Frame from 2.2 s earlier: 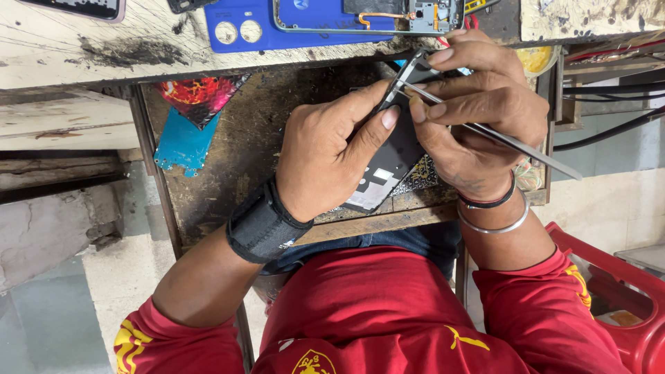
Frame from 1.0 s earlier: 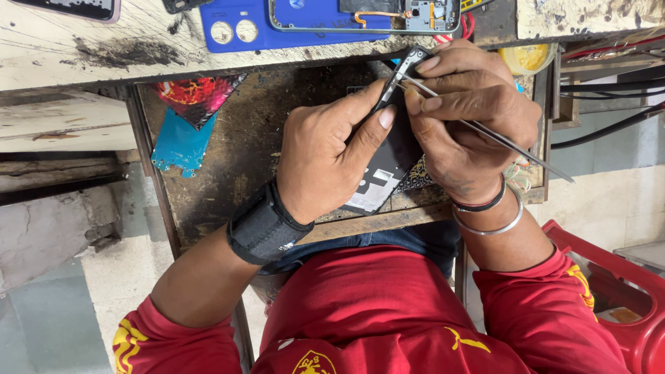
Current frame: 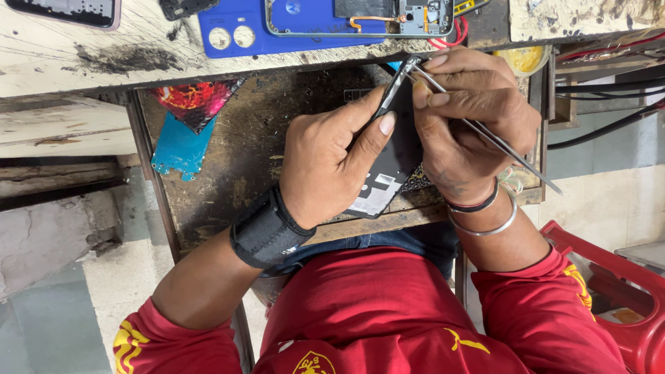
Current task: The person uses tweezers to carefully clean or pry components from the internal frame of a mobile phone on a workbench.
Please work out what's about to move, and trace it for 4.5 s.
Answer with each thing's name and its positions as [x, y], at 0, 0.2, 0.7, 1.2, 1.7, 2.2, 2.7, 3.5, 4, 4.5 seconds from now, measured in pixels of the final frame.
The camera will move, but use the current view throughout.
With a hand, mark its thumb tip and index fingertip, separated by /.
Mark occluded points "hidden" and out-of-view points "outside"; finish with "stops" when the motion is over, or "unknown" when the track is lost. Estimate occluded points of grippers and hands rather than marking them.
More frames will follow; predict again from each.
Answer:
metal tweezers: [486, 131] [487, 131] [486, 126] [484, 124] [477, 137] [477, 139] [479, 138] [476, 143] stops
right hand: [415, 83]/[438, 101] [418, 81]/[438, 99] [423, 74]/[445, 86] [418, 78]/[439, 93] [396, 101]/[421, 111] [391, 107]/[418, 117] [393, 108]/[420, 118] [391, 112]/[418, 125] [392, 113]/[418, 126] [387, 119]/[411, 126]

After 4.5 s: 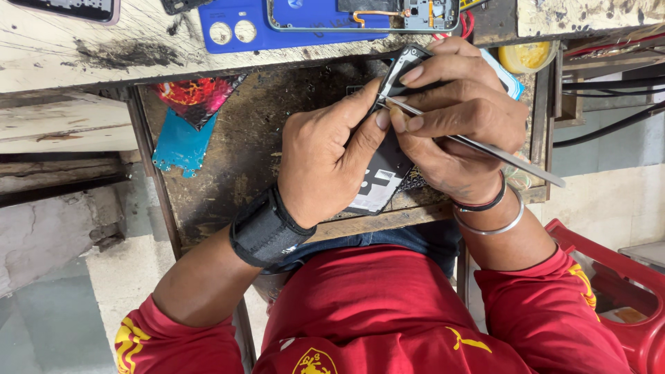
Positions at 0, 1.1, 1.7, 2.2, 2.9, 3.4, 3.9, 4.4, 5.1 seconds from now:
right hand: [388, 116]/[413, 124] [385, 112]/[413, 119] [390, 114]/[420, 122] [390, 108]/[417, 118] [393, 103]/[417, 115] [391, 108]/[418, 118] [393, 108]/[419, 118] [398, 98]/[424, 111] [401, 98]/[424, 111]

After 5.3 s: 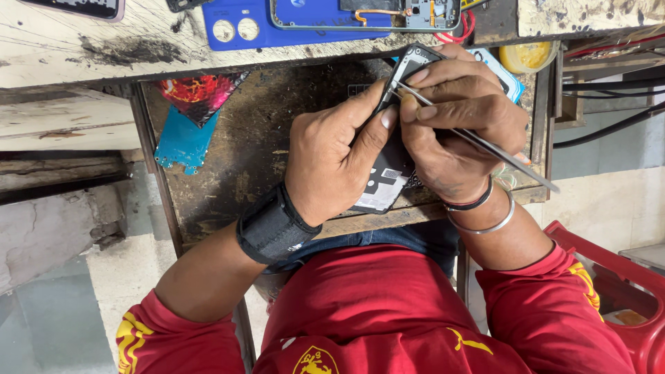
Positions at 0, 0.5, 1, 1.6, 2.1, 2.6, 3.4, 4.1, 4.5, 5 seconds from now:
black phone internal frame: [394, 138] [394, 138] [394, 138] [395, 139] [393, 139] [394, 142] [386, 121] [390, 145] [395, 154] [374, 163]
metal tweezers: [478, 138] [477, 138] [477, 137] [478, 138] [474, 140] [475, 143] [503, 123] [411, 118] stops
left hand: [390, 111]/[388, 80] [390, 112]/[391, 73] [391, 112]/[390, 79] [391, 115]/[392, 77] [388, 114]/[390, 75] [390, 115]/[389, 81] [365, 72]/[370, 68] [372, 95]/[369, 90] [360, 122]/[350, 122] [357, 138]/[328, 144]
right hand: [401, 99]/[429, 111] [403, 99]/[429, 109] [404, 99]/[429, 112] [406, 98]/[429, 110] [397, 106]/[421, 116] [400, 103]/[423, 116] [502, 114]/[508, 117] [415, 199]/[418, 185] [426, 232]/[443, 220] [416, 239]/[426, 231]

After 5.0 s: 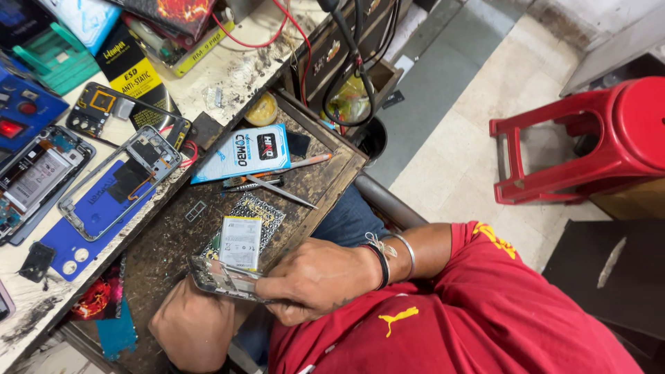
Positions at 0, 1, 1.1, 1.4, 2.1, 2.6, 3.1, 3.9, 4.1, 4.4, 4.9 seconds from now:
black phone internal frame: [229, 279] [212, 238] [211, 235] [206, 221] outside outside outside outside outside outside outside
red plastic stool: [587, 142] [587, 142] [587, 142] [587, 142] [587, 142] [587, 142] [587, 142] [587, 142] [587, 142] [587, 142] [565, 148]
left hand: [220, 265]/[209, 283] [223, 244]/[221, 250] [220, 243]/[219, 248] [208, 245]/[207, 251] unknown
right hand: [279, 307]/[278, 298] [247, 221]/[225, 202] [241, 216]/[223, 192] [272, 173]/[267, 144] unknown

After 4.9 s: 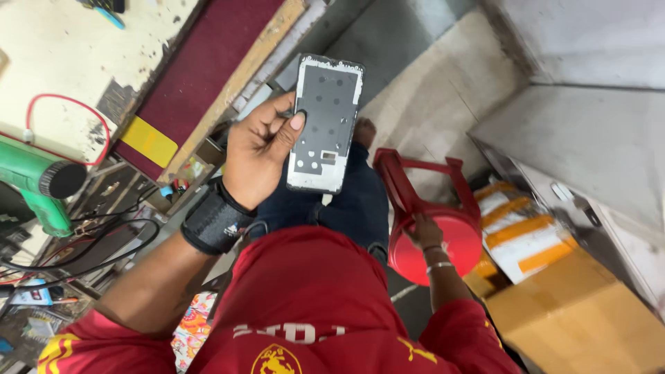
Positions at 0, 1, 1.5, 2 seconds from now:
black phone internal frame: [324, 125] [248, 212] [180, 349] [186, 317]
red plastic stool: [430, 220] [447, 210] [407, 220] hidden
left hand: [299, 120]/[306, 94] [237, 191]/[279, 186] [156, 307]/[204, 276] [153, 314]/[198, 279]
right hand: [394, 224]/[409, 204] [417, 231]/[415, 191] [376, 224]/[364, 199] [393, 197]/[386, 185]

